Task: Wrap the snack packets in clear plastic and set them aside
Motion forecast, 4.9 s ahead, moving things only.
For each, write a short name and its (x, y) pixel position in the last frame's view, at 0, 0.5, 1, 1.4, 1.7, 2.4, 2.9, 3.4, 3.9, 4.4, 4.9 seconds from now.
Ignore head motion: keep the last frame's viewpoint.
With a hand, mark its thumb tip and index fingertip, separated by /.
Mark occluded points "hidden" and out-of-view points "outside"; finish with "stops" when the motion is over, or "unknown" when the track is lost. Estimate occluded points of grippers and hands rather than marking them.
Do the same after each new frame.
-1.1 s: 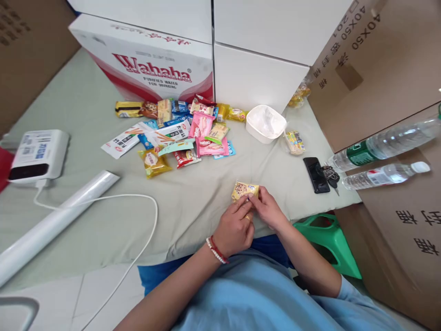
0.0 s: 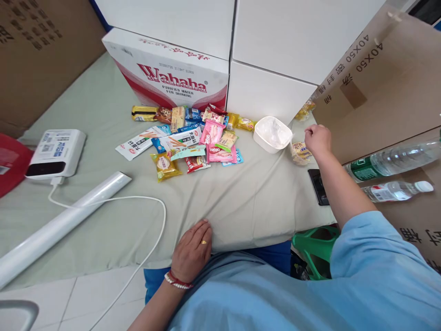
clear plastic sheet: hidden hidden (274, 134) (295, 120) (256, 192) (248, 209) (240, 219) (239, 218) (248, 236) (245, 218) (241, 221)
left hand: (207, 236)/(216, 229) (207, 236)/(216, 229) (207, 236)/(216, 229) (206, 236)/(213, 231) (237, 221)/(235, 217) (236, 212)/(231, 213) (240, 215)/(231, 210) (223, 210)/(220, 214) (240, 229)/(237, 209) (210, 230)/(200, 230) (209, 212)/(198, 211)
right hand: (307, 132)/(304, 132) (276, 142)/(274, 140) (269, 137)/(271, 135) (297, 124)/(297, 126) (261, 200)/(261, 201) (254, 208)/(252, 208) (250, 211)/(250, 214) (263, 204)/(261, 207) (259, 211)/(257, 216) (275, 206)/(274, 208) (275, 199)/(275, 201)

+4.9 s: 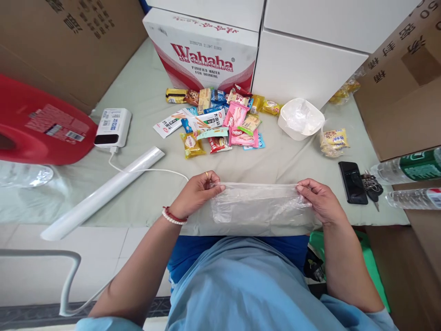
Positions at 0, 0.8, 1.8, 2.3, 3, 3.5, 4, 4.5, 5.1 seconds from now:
clear plastic sheet: (258, 203) (260, 187) (239, 196) (239, 176) (252, 177) (251, 170) (246, 170) (247, 176) (248, 181)
left hand: (228, 189)/(218, 188) (226, 181)/(218, 181) (210, 198)/(205, 202) (209, 175)/(204, 160) (231, 178)/(233, 171) (234, 177)/(231, 169) (223, 179)/(224, 177) (211, 196)/(212, 204) (218, 188)/(224, 185)
right hand: (297, 186)/(296, 189) (223, 220)/(222, 205) (268, 177)/(272, 181) (269, 165)/(276, 167) (274, 167)/(279, 168) (286, 159)/(288, 154) (267, 158)/(266, 158) (292, 191)/(290, 194) (258, 197)/(255, 174)

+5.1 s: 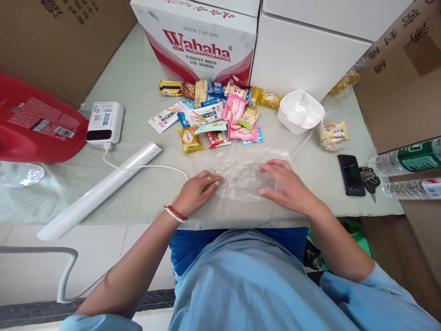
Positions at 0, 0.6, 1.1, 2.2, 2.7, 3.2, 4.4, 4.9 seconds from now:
clear plastic sheet: (249, 175) (252, 188) (252, 184) (232, 187) stops
pink snack packets: (238, 120) (238, 120) (238, 120) (248, 103) (244, 107) (239, 111) (242, 192) (245, 175)
tan and green cracker packet: (249, 118) (249, 118) (249, 118) hidden hidden (265, 124) stops
left hand: (219, 183)/(224, 179) (220, 175)/(222, 174) (233, 187)/(235, 173) (237, 191)/(236, 173) (237, 190)/(236, 173) (236, 190)/(236, 173) (228, 184)/(232, 170) (228, 185)/(232, 170)
right hand: (260, 190)/(257, 168) (240, 226)/(220, 218) (245, 243)/(233, 239) (258, 99)/(257, 106) unknown

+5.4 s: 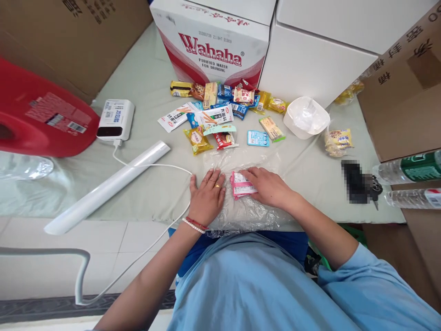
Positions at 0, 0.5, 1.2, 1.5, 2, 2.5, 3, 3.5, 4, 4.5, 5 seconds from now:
clear plastic sheet: (244, 197) (244, 197) (244, 197) (248, 184) (241, 172) (245, 175) (241, 179) (244, 184) (236, 185) (237, 188) (239, 188)
left hand: (224, 188)/(227, 175) (224, 187)/(227, 175) (209, 230)/(226, 224) (210, 222)/(218, 221) (196, 173)/(193, 166) (244, 185)/(248, 178) (242, 188)/(243, 189) (225, 171)/(231, 169) (222, 169)/(230, 144) (203, 191)/(208, 196) (214, 190)/(213, 189)
right hand: (252, 191)/(241, 172) (251, 194)/(242, 173) (277, 230)/(267, 207) (285, 211)/(278, 214) (277, 163)/(274, 158) (244, 157)/(242, 154) (254, 187)/(243, 182) (251, 191)/(235, 188) (249, 190)/(237, 187) (255, 187)/(240, 182) (254, 202)/(244, 191)

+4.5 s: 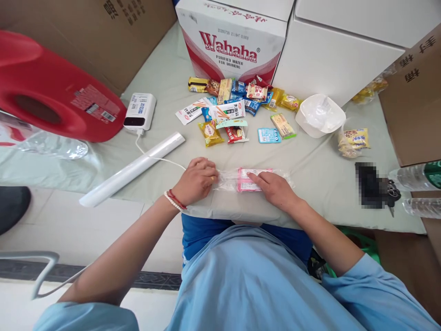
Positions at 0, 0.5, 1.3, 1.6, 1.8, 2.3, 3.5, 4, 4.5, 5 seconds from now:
clear plastic sheet: (245, 179) (248, 180) (258, 178) (257, 178) (254, 175) (246, 180) (346, 156) (372, 131) (373, 136) (368, 130)
pink snack packets: (253, 179) (254, 179) (258, 178) (257, 178) (254, 175) (246, 180) (346, 156) (372, 131) (373, 136) (368, 130)
left hand: (212, 181)/(217, 186) (222, 181)/(222, 180) (257, 188)/(259, 186) (257, 187)/(258, 186) (258, 187)/(259, 187) (237, 177)/(235, 172) (244, 196)/(251, 188) (233, 192)/(239, 188) stops
right hand: (262, 182)/(248, 176) (260, 195)/(251, 184) (274, 172)/(275, 174) (272, 170)/(270, 171) (267, 169)/(266, 172) (255, 178)/(250, 174) (353, 158)/(361, 150) (380, 128)/(380, 128) (388, 130)/(387, 126) (366, 136)/(376, 125)

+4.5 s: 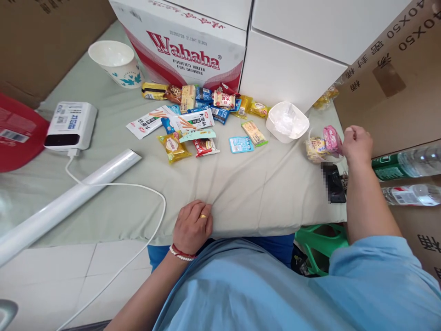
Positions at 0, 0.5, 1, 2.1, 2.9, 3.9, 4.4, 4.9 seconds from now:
yellow snack packet wrapped in plastic: (316, 146) (316, 146) (316, 146) (315, 105) (319, 104) stops
clear plastic sheet: (332, 139) (328, 135) (331, 137) (331, 94) stops
pink snack packets: (332, 139) (328, 135) (331, 137) (331, 94) stops
folded clear plastic piece: hidden hidden hidden hidden hidden (231, 201) (211, 201) (210, 205)
folded clear plastic piece: hidden hidden hidden hidden hidden (231, 194) (274, 154) (286, 119)
left hand: (206, 212)/(213, 206) (206, 213)/(213, 207) (206, 213)/(213, 208) (206, 210)/(210, 206) (207, 210)/(211, 208) (222, 200)/(228, 200) (211, 202)/(207, 203) (208, 207)/(204, 209)
right hand: (342, 134)/(342, 130) (326, 141)/(333, 130) (320, 160)/(319, 156) (322, 106)/(319, 110) (299, 116)/(298, 113) (236, 190)/(239, 192) (281, 151)/(288, 149) (291, 118)/(289, 121)

